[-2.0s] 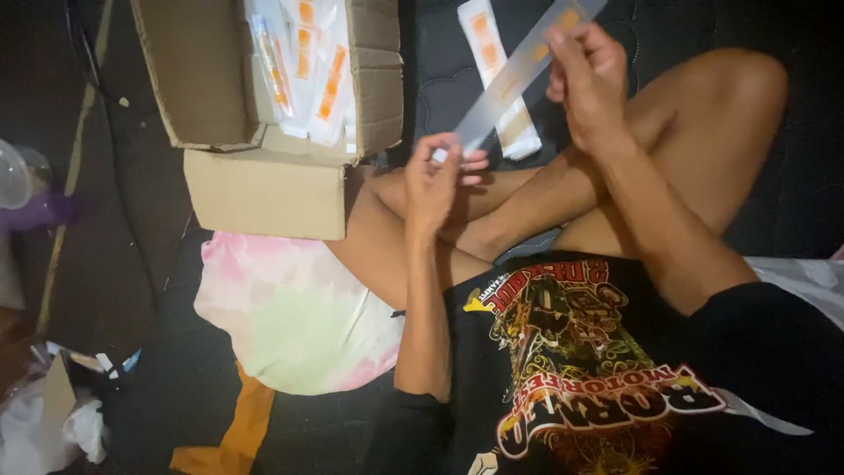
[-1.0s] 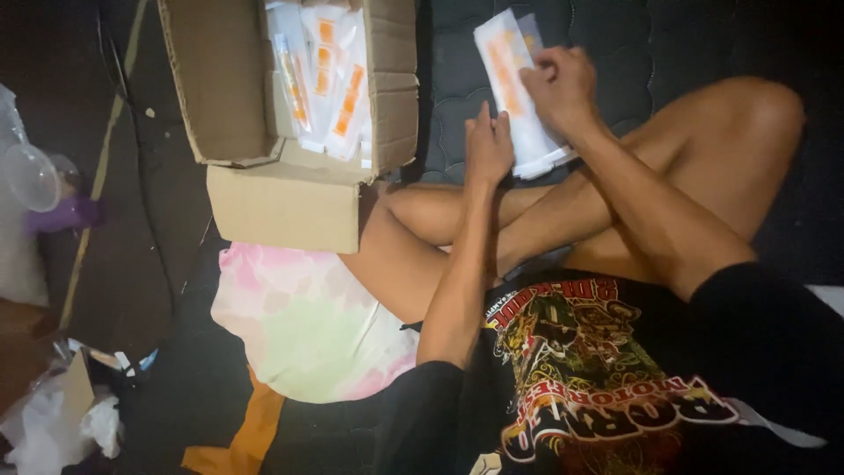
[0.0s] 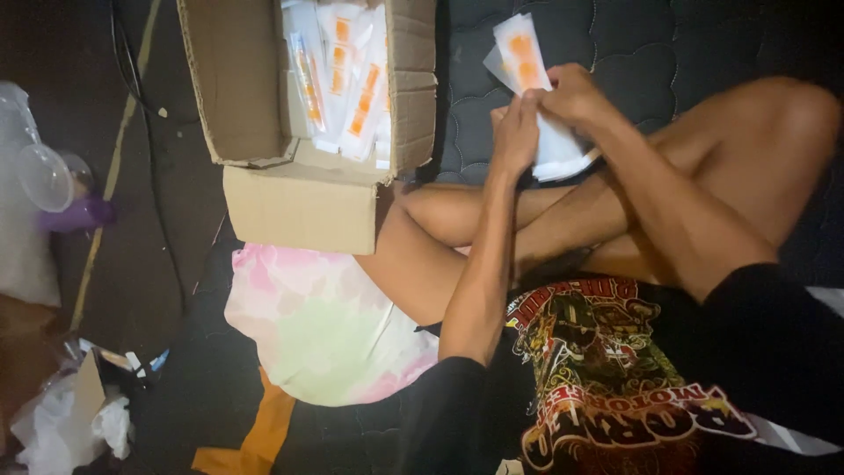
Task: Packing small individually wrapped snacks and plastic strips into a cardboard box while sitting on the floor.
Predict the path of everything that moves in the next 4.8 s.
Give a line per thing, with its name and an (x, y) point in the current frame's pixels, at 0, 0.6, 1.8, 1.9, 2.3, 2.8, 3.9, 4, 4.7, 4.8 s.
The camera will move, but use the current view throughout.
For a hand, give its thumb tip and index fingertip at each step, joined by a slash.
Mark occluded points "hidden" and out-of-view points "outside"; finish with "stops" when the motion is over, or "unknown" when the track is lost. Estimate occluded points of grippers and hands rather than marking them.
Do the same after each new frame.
stack of white sleeves with orange print: (541, 100) (516, 115) (580, 48) (581, 45) (557, 39) (571, 41) stops
translucent plastic sleeve with orange print: hidden hidden hidden hidden hidden hidden (426, 106) (469, 100) (517, 112) (517, 112)
left hand: (529, 97)/(546, 95) (475, 25)/(456, 18) (547, 57)/(551, 54) (535, 60)/(535, 59) (512, 70)/(504, 54) (426, 135)/(441, 121) (425, 120)/(436, 115) (466, 145)/(475, 137) (506, 141)/(511, 141) (503, 140)/(509, 139)
right hand: (539, 98)/(541, 90) (527, 128)/(526, 129) (591, 58)/(595, 35) (561, 81)/(594, 18) (545, 75)/(565, 2) (448, 99)/(453, 38) (472, 81)/(449, 81) (508, 75)/(471, 86) (536, 79)/(530, 83) (535, 80)/(530, 84)

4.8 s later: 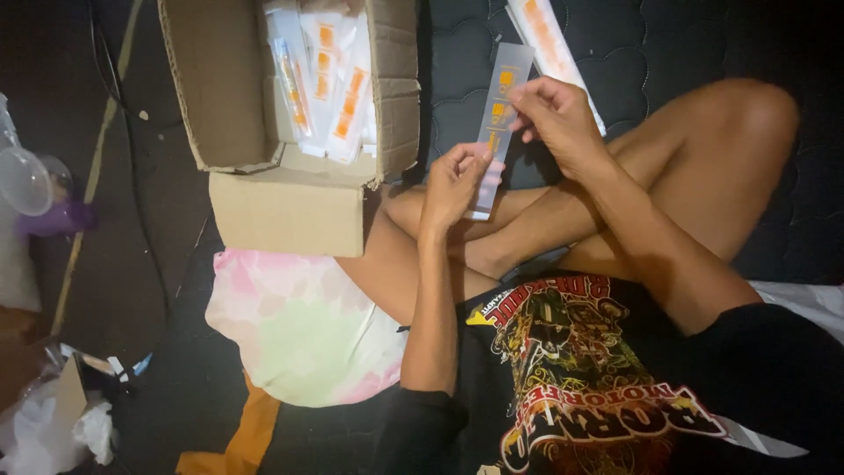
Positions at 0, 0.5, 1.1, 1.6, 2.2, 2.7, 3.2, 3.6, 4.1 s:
translucent plastic sleeve with orange print: (498, 129) (490, 135) (482, 139) (478, 138) (478, 163) (486, 114) (490, 105) (459, 110) (481, 134)
left hand: (486, 156)/(492, 155) (480, 148)/(486, 148) (482, 149)/(473, 126) (497, 145)/(464, 111) (488, 134)/(501, 146) (422, 148)/(421, 148) (410, 149)/(397, 128) (437, 142)/(443, 135) (435, 156)/(446, 144)
right hand: (515, 99)/(511, 102) (513, 95)/(506, 95) (503, 102)/(495, 101) (500, 106)/(494, 104) (497, 115)/(492, 120) (566, 66)/(555, 71) (577, 68)/(572, 70) (487, 132)/(477, 99) (470, 147)/(453, 131)

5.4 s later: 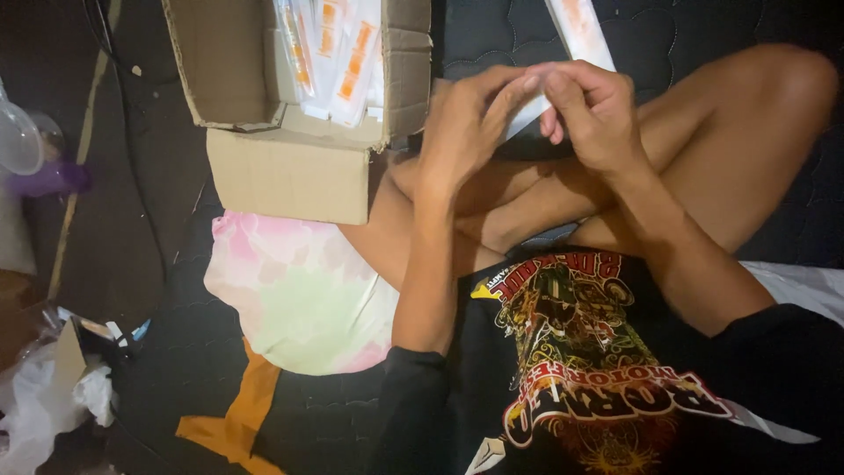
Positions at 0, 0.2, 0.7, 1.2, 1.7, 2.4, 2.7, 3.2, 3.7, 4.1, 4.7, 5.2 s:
translucent plastic sleeve with orange print: (525, 116) (530, 105) (513, 94) (503, 102) (516, 97) (521, 108) (518, 100) (516, 91) (512, 95) (483, 107) (489, 104) (461, 96)
left hand: (528, 86)/(532, 77) (516, 110)/(524, 112) (443, 127)/(450, 129) (438, 138)/(445, 141) (461, 140)/(462, 132) (514, 123)/(522, 125) (471, 141)/(479, 144) (459, 142)/(467, 125) (460, 143)/(464, 127) (456, 89)/(452, 80) (401, 67)/(420, 55) (351, 92)/(374, 72)
right hand: (549, 81)/(530, 79) (580, 54)/(562, 44) (599, 45)/(567, 32) (567, 54)/(549, 53) (588, 45)/(572, 47) (581, 46)/(568, 48) (596, 34)/(581, 34) (592, 36)/(582, 41) (593, 34)/(581, 38) (585, 71)/(571, 37) (500, 91)/(523, 116) (556, 74)/(556, 99)

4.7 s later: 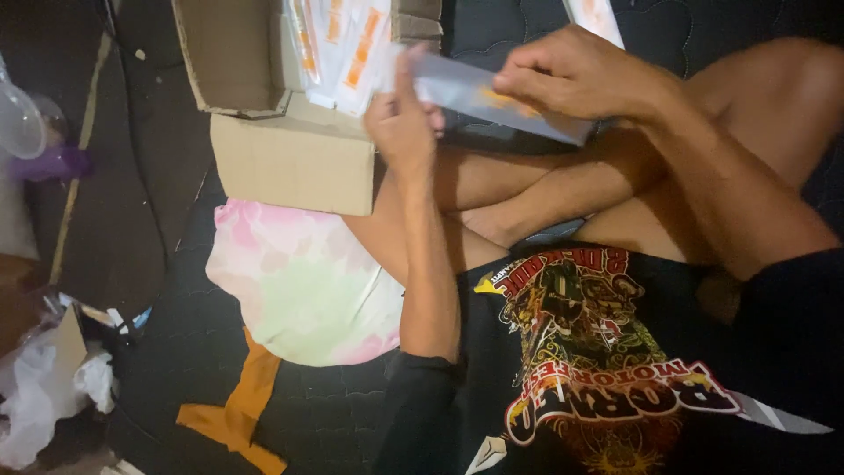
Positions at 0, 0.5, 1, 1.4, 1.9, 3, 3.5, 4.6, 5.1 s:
translucent plastic sleeve with orange print: (491, 98) (463, 90) (452, 88) (484, 73) (488, 68) (537, 74) (531, 55) (520, 59) (521, 72)
left hand: (402, 61)/(421, 48) (351, 86)/(375, 66) (535, 75)/(523, 33) (409, 100)/(407, 80) (391, 107)/(400, 95) (487, 104)/(491, 97) (439, 95)/(442, 80) (440, 113)/(447, 102) (485, 111)/(483, 91)
right hand: (502, 84)/(526, 110) (559, 67)/(559, 92) (534, 75)/(533, 85) (594, 58)/(590, 67) (592, 40)/(590, 53) (632, 12)/outside outside (612, 4)/(587, 20) (530, 39)/(528, 36)

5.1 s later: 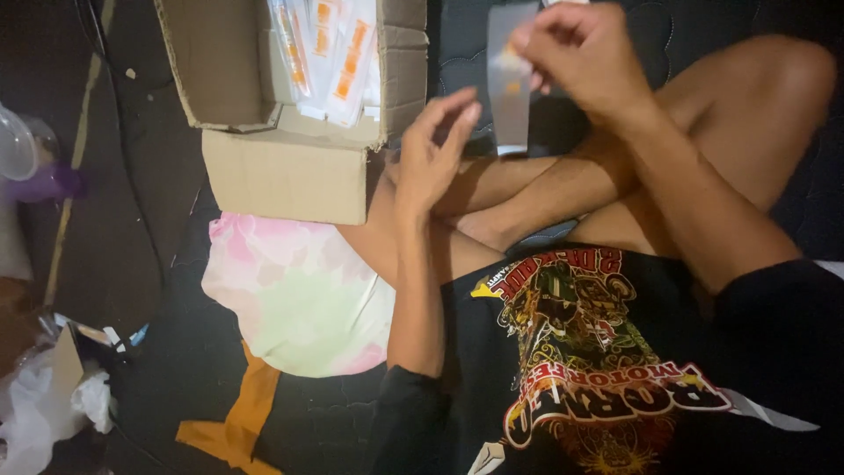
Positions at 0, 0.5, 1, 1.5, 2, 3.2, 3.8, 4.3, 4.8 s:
stack of white sleeves with orange print: (588, 53) (588, 53) (588, 53) (588, 53) (588, 53) (589, 24) (573, 20) (558, 22) (560, 46)
translucent plastic sleeve with orange print: (510, 77) (499, 100) (507, 87) (517, 89) (499, 73) (506, 46) (510, 49) (505, 50) (502, 44)
left hand: (475, 115)/(473, 96) (502, 128)/(501, 126) (495, 121)/(472, 79) (500, 141)/(503, 137) (497, 133)/(483, 133) (514, 72)/(479, 57) (512, 89)/(492, 47) (510, 87)/(494, 51) (354, 45)/(352, 31)
right hand: (518, 44)/(516, 41) (512, 44)/(510, 46) (541, 15)/(509, 7) outside/(538, 0) (516, 57)/(531, 4) (577, 23)/(585, 1) (555, 45)/outside (548, 49)/outside (383, 71)/outside

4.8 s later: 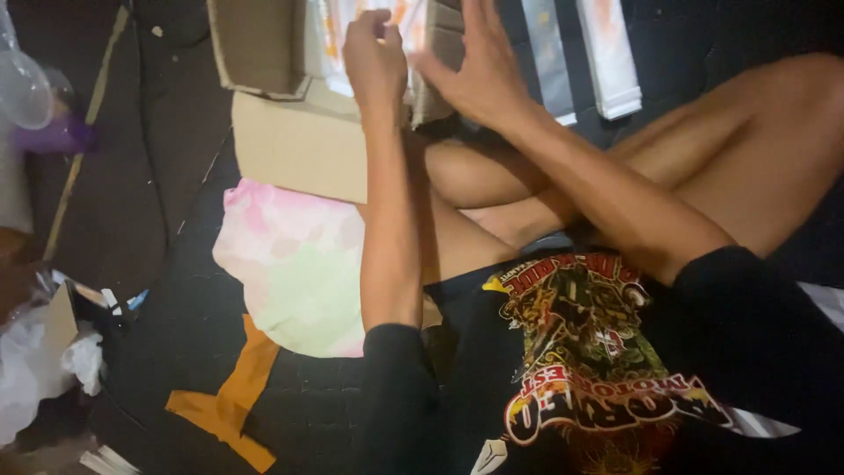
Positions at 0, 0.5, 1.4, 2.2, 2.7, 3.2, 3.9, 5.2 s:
translucent plastic sleeve with orange print: hidden hidden hidden (388, 30) (461, 68) (534, 85) (563, 55) (557, 90)
left hand: (389, 30)/(388, 15) (388, 79)/(377, 70) (397, 65)/(375, 48) (393, 55)/(384, 57) (460, 59)/(455, 65) (447, 117)/(451, 113) (480, 93)/(488, 79) (449, 121)/(465, 109)
right hand: (419, 57)/outside (439, 79)/outside (434, 79)/outside (428, 68)/outside (531, 102)/(523, 92) (627, 49)/(630, 50) (558, 103)/(550, 72) (650, 54)/(634, 37)

